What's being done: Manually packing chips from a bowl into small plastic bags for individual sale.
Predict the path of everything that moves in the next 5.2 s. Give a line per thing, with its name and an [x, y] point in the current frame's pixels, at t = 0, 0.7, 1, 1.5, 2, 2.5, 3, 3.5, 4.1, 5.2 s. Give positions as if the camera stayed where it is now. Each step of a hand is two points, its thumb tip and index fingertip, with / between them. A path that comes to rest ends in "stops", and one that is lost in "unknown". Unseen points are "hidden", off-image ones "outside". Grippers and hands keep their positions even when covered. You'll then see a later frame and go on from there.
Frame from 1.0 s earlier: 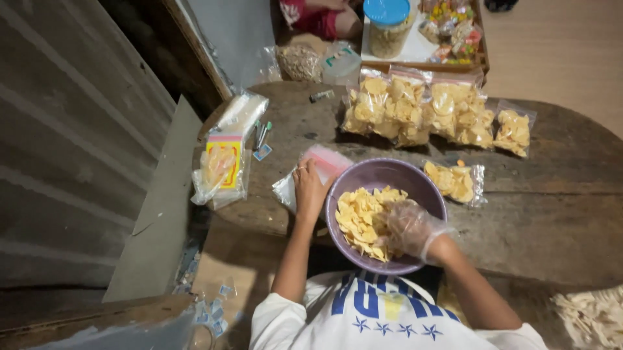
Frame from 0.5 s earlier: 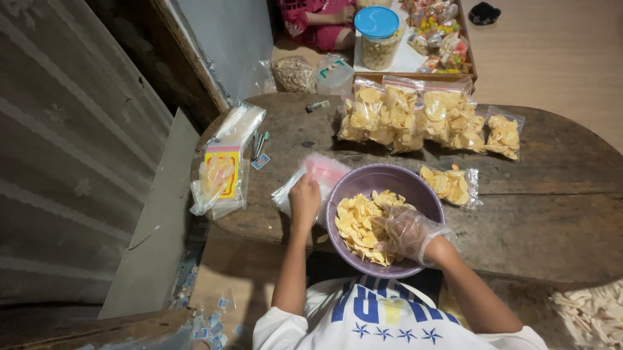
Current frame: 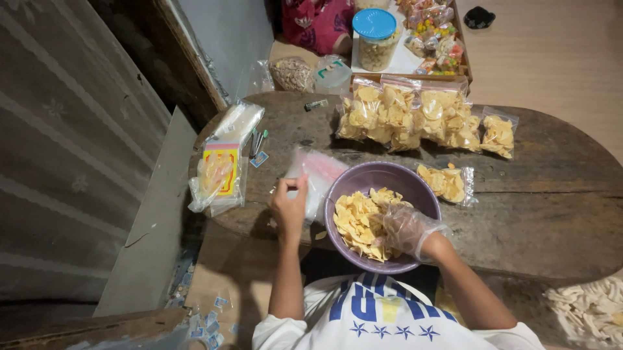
clear zip bag with pink seal: [306, 177] [374, 186] [368, 184] [387, 186] [396, 191] [386, 187] [390, 186] [402, 186] [379, 185] [382, 184]
clear zip bag with pink seal: hidden hidden hidden [380, 181] [380, 195] [309, 189] [317, 185] stops
left hand: [304, 180]/[298, 188] [403, 226]/[393, 207] [387, 210]/[387, 204] [387, 213]/[381, 202] [365, 201]/[363, 196] [286, 191]/[279, 187] [302, 173]/[298, 171] [355, 181]/[352, 177] [390, 202]/[383, 202] [383, 204]/[385, 201]
right hand: [376, 243]/[376, 219] [389, 202]/[392, 207] [389, 209]/[389, 204] [385, 212]/[387, 207] [400, 197]/[417, 167] [408, 198]/[416, 176] [410, 190]/[414, 174] [413, 187]/[411, 180] [392, 207]/[389, 203] [391, 207]/[388, 198]

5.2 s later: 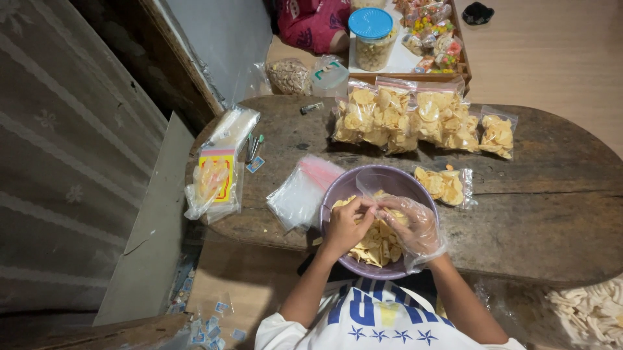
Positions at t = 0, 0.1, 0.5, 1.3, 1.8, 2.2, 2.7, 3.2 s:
clear zip bag with pink seal: [372, 189] [372, 189] [368, 191] [383, 193] [370, 213] [290, 207] [330, 216] [336, 216]
left hand: [373, 209]/[375, 206] [373, 210]/[375, 207] [378, 213]/[376, 213] [390, 228]/[393, 221] [380, 221]/[384, 199] [318, 210]/[301, 195] [350, 231]/[331, 201] [345, 229]/[334, 198]
right hand: [380, 213]/[378, 203] [378, 215]/[378, 203] [391, 208]/[385, 202] [413, 233]/[403, 204] [356, 230]/[361, 210] [349, 246]/[335, 225] [374, 238]/[368, 228] [361, 237]/[360, 231]

